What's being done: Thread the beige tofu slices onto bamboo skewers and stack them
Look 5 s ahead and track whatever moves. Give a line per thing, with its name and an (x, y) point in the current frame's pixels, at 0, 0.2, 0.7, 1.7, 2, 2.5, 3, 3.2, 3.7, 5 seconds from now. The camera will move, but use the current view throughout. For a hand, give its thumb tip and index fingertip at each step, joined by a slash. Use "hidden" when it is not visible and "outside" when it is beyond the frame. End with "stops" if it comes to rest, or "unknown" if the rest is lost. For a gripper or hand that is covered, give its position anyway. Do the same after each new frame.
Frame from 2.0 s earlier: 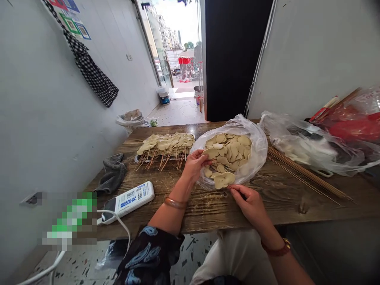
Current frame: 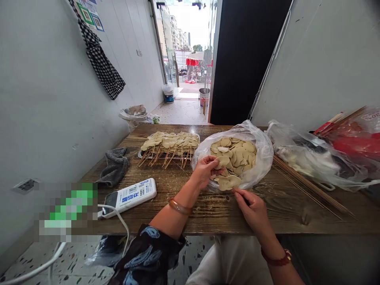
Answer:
bamboo skewer with tofu slices: (229, 182) (228, 182) (229, 182) (227, 178) (229, 178) (233, 183) (256, 175) (256, 174) (255, 174) (238, 179)
beige tofu slice: (223, 162) (222, 162) (223, 161) (226, 165) (228, 165) (235, 171) (255, 168) (256, 168) (254, 168) (238, 172)
left hand: (221, 161)/(217, 161) (221, 161)/(216, 160) (223, 161)/(218, 161) (228, 164)/(228, 165) (230, 167)/(230, 170) (236, 172)/(235, 176) (213, 154)/(213, 155) (215, 162)/(217, 161) (220, 176)/(221, 177) (218, 159)/(215, 157)
right hand: (236, 194)/(230, 191) (236, 194)/(230, 191) (236, 193)/(230, 191) (236, 192)/(229, 190) (237, 191)/(231, 190) (238, 190)/(233, 191) (258, 186)/(252, 185) (258, 186)/(253, 185) (257, 186)/(251, 184) (245, 190)/(239, 189)

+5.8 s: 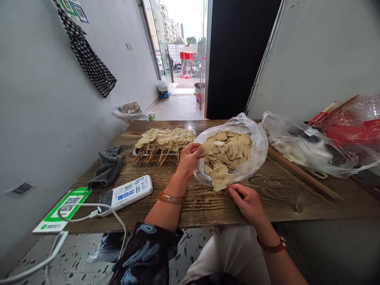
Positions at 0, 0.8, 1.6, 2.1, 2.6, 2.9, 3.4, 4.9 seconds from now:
bamboo skewer with tofu slices: (222, 181) (222, 181) (223, 180) (223, 180) (222, 181) (222, 181) (225, 178) (237, 170)
beige tofu slice: (220, 173) (220, 173) (221, 171) (221, 171) (220, 172) (220, 172) (223, 170) (238, 163)
beige tofu slice: (207, 148) (208, 148) (212, 150) (211, 153) (208, 155) (211, 155) (212, 153) (218, 163)
left hand: (206, 149)/(202, 147) (206, 151)/(204, 147) (208, 155)/(210, 150) (209, 154)/(207, 148) (207, 152)/(205, 149) (210, 154)/(208, 152) (210, 154)/(207, 150) (215, 162)/(216, 154)
right hand: (229, 190)/(225, 191) (230, 189)/(225, 191) (230, 188)/(226, 192) (230, 188)/(226, 191) (230, 190)/(225, 190) (230, 190)/(225, 189) (232, 187)/(227, 188) (241, 182)/(236, 180)

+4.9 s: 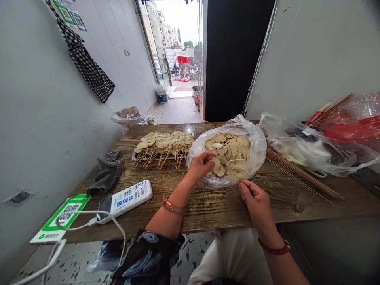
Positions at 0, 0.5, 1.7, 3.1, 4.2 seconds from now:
beige tofu slice: (217, 165) (211, 157) (218, 170) (214, 175) (214, 175)
left hand: (214, 165)/(215, 157) (211, 161)/(209, 149) (216, 168)/(217, 169) (206, 169)/(209, 170) (210, 167)/(203, 161)

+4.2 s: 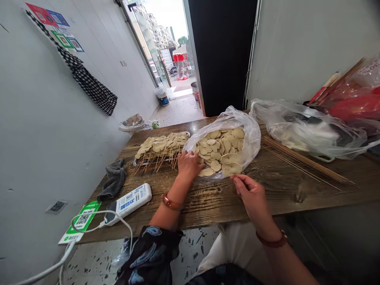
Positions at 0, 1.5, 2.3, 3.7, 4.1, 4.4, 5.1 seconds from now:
bamboo skewer with tofu slices: (231, 167) (235, 164) (235, 165) (234, 165) (234, 164) (232, 166) (239, 165)
beige tofu slice: hidden hidden hidden (212, 157) (210, 155) (202, 156) (206, 165)
left hand: (204, 164)/(198, 160) (210, 164)/(210, 157) (210, 157)/(211, 157) (207, 158)/(213, 156) (205, 155)/(205, 154) (201, 155)/(200, 153) (199, 162)/(204, 154)
right hand: (235, 178)/(230, 177) (239, 177)/(233, 176) (238, 177)/(233, 175) (237, 177)/(233, 175) (237, 177)/(234, 174) (236, 178)/(232, 176) (242, 179)/(241, 177)

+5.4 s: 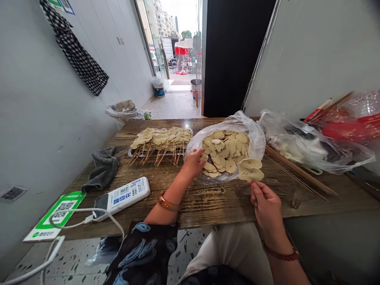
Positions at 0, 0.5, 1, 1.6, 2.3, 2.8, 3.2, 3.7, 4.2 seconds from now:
bamboo skewer with tofu slices: (251, 171) (249, 172) (252, 172) (255, 170) (255, 170) (244, 174) (225, 182) (221, 185) (221, 183)
beige tofu slice: (251, 164) (249, 165) (251, 165) (255, 163) (255, 163) (243, 167) (223, 175) (219, 177) (219, 176)
beige tofu slice: hidden hidden (211, 157) (218, 162) (233, 163) (216, 159) (204, 154) (205, 151) (205, 150)
left hand: (203, 161)/(207, 151) (208, 166)/(211, 165) (207, 155)/(206, 153) (214, 163)/(217, 160) (230, 162)/(230, 165) (214, 156)/(210, 152) (205, 153)/(201, 151) stops
right hand: (254, 185)/(250, 182) (253, 186)/(248, 184) (256, 185)/(251, 185) (258, 184)/(253, 184) (258, 185)/(252, 183) (248, 189)/(242, 189) (231, 195)/(226, 197) (228, 197)/(223, 199) (227, 196)/(222, 199)

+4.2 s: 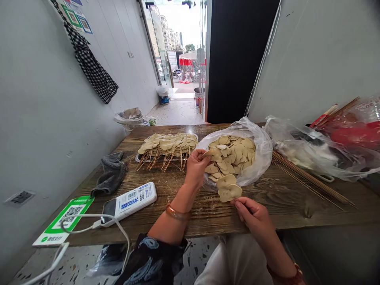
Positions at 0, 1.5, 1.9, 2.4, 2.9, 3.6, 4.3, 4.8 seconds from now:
beige tofu slice: (213, 155) (215, 156) (217, 160) (218, 163) (217, 162) (214, 161) (210, 157) (210, 156)
left hand: (213, 157)/(206, 154) (214, 159)/(211, 156) (213, 165)/(217, 158) (220, 163)/(215, 159) (216, 159)/(213, 160) (213, 159)/(209, 160) (212, 157)/(207, 156) (213, 158)/(207, 155)

